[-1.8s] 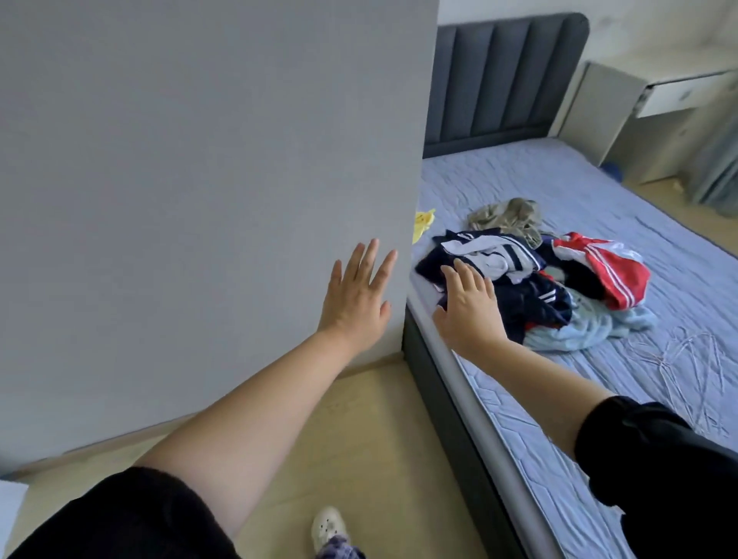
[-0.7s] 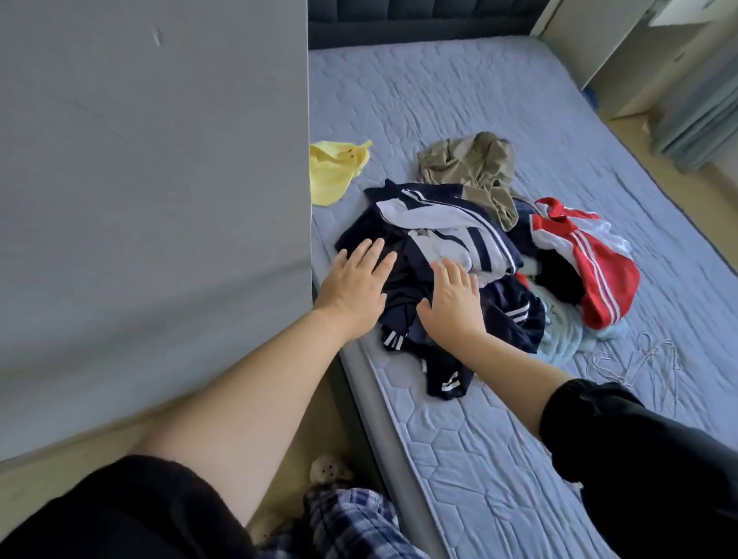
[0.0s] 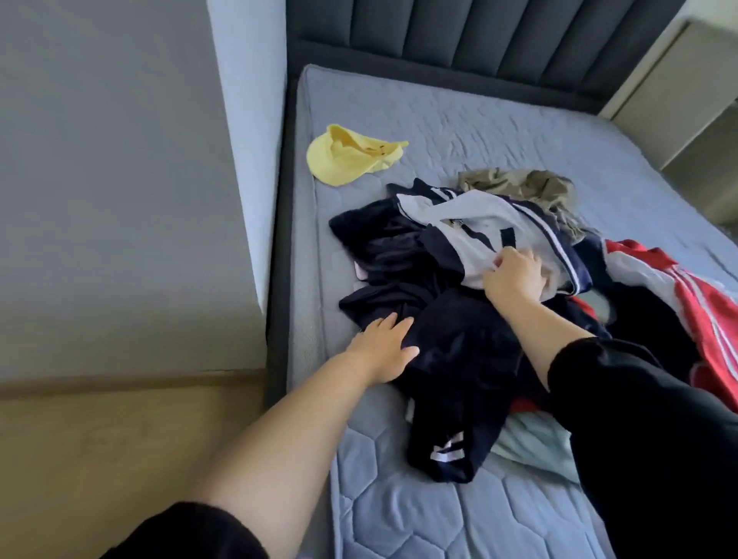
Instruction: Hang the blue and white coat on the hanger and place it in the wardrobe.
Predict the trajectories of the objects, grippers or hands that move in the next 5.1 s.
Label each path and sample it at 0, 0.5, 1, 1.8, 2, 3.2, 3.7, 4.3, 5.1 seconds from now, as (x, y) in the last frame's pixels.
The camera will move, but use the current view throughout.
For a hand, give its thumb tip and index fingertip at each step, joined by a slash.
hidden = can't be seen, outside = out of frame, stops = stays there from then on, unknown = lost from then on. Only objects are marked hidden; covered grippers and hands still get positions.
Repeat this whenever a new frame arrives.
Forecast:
navy and white zip jacket: (484, 259) (487, 327) (440, 369) (424, 388) (428, 391) (439, 407) (449, 418) (441, 423) (446, 445)
left hand: (413, 346)/(405, 314) (355, 364)/(359, 351) (347, 416)/(342, 392) (344, 376)/(339, 357) (350, 388)/(312, 366) (345, 417)/(358, 410) (357, 406)/(335, 374) (355, 414)/(359, 394) (352, 395)/(358, 394)
right hand: (495, 274)/(496, 266) (463, 409)/(466, 398) (381, 507)/(372, 485) (452, 403)/(438, 404) (554, 327)/(551, 310) (390, 422)/(382, 379) (544, 395)/(573, 357) (427, 364)/(428, 377) (472, 380)/(466, 406)

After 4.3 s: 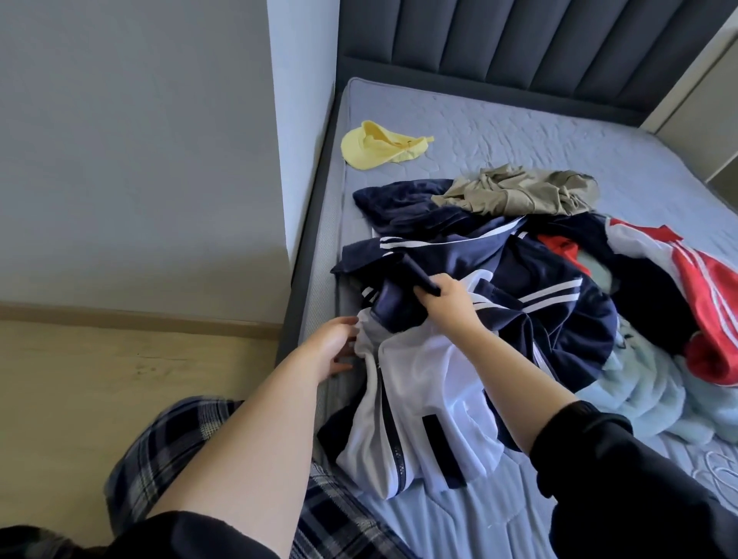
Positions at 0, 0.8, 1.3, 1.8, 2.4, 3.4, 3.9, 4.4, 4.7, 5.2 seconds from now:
navy and white zip jacket: (432, 357) (432, 367) (420, 355) outside hidden outside hidden hidden (639, 160) (467, 292)
left hand: (355, 330)/(361, 320) (352, 307)/(357, 310) (321, 162)/(340, 175) unknown
right hand: (418, 291)/(418, 303) (454, 300)/(440, 308) (381, 211)/(375, 209) unknown

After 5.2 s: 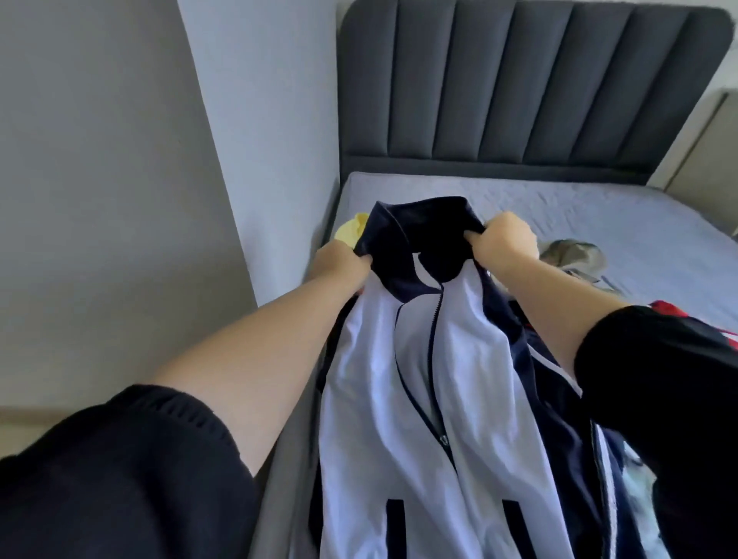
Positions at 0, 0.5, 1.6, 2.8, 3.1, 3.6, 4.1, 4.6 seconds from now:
navy and white zip jacket: (438, 403) (442, 444) (425, 451) (427, 430) (429, 438) (431, 441) (468, 452) (450, 460)
left hand: (364, 254)/(358, 260) (326, 404)/(325, 396) (288, 424)/(294, 414) (386, 399)/(378, 367) (399, 406)/(392, 369) (480, 441)/(474, 396) (492, 455)/(493, 402) (524, 507)/(513, 437)
right hand: (471, 233)/(485, 248) (387, 391)/(391, 355) (380, 394)/(394, 357) (420, 323)/(428, 339) (433, 348)/(435, 350) (546, 384)/(570, 376) outside (591, 457)/(597, 417)

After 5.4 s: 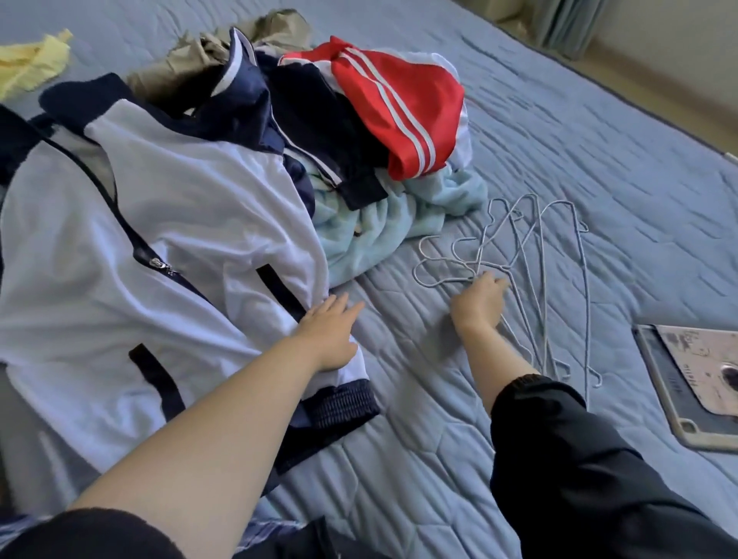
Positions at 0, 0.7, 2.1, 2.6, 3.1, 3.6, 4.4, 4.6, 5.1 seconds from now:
navy and white zip jacket: (167, 271) (167, 271) (180, 277) (191, 280) (177, 277) (174, 288) (104, 300) (113, 296) (128, 294)
pale pink wire hanger: (498, 288) (411, 196) (180, 192) (172, 199) (118, 171) (120, 183) outside outside outside
left hand: (350, 337)/(360, 294) (316, 319)/(330, 307) (55, 216)/(34, 193) outside outside outside outside outside outside
right hand: (472, 297)/(484, 285) (402, 217)/(409, 191) (207, 159)/(206, 168) (210, 181)/(205, 163) (162, 137)/(144, 126) (158, 134)/(141, 137) outside outside (61, 217)/(71, 224)

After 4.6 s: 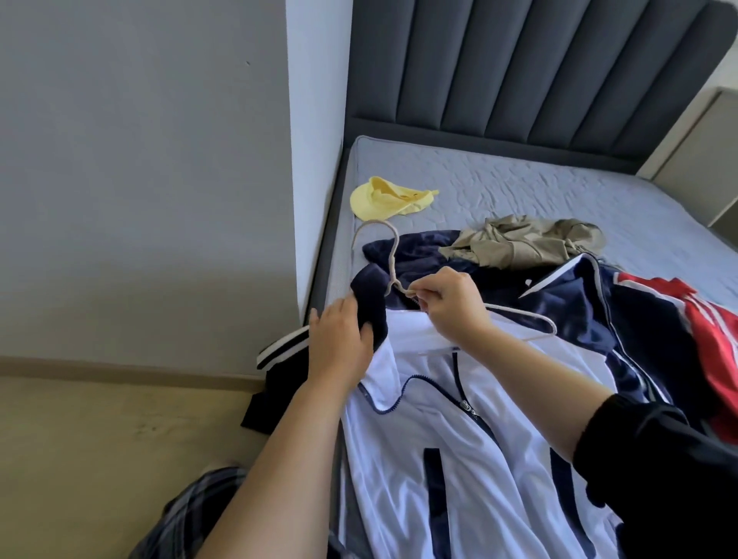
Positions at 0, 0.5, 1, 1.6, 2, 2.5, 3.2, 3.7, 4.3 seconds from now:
navy and white zip jacket: (455, 403) (459, 406) (458, 406) (469, 408) (451, 410) (388, 368) outside outside outside
pale pink wire hanger: (401, 317) (377, 305) (374, 306) (391, 338) (361, 312) (327, 243) hidden hidden hidden
left hand: (361, 319)/(355, 298) (331, 316)/(337, 315) (330, 317)/(336, 314) (339, 335)/(347, 336) (351, 331)/(364, 327) (280, 247)/(295, 240) unknown
right hand: (424, 288)/(408, 288) (459, 332)/(455, 336) (441, 301)/(442, 321) (517, 256)/(511, 270) (395, 284)/(394, 298) (372, 210)/(380, 229) unknown

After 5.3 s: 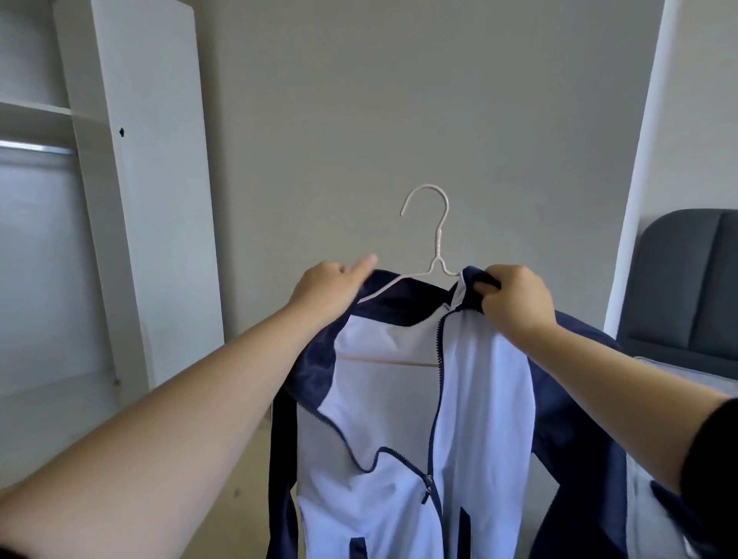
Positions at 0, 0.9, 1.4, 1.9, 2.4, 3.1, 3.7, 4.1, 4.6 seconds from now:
navy and white zip jacket: (421, 438) (443, 468) (419, 457) (438, 480) (451, 489) (461, 509) (459, 502) (468, 483) (480, 477)
pale pink wire hanger: (429, 305) (451, 331) (442, 317) (448, 334) (455, 348) (476, 375) (464, 362) (474, 343) (492, 334)
left hand: (367, 260)/(349, 291) (395, 318)/(394, 326) (371, 297)/(379, 306) (389, 311)/(394, 306) (393, 328)/(388, 338) (444, 341)/(433, 357) (401, 324)/(401, 331) (414, 292)/(410, 313) (401, 331)/(409, 335)
right hand: (486, 286)/(494, 299) (505, 310)/(490, 311) (520, 312)/(535, 330) (504, 326)/(525, 341) (511, 321)/(510, 335) (517, 339)/(506, 362) (492, 326)/(502, 344) (506, 308)/(509, 323) (531, 302)/(527, 316)

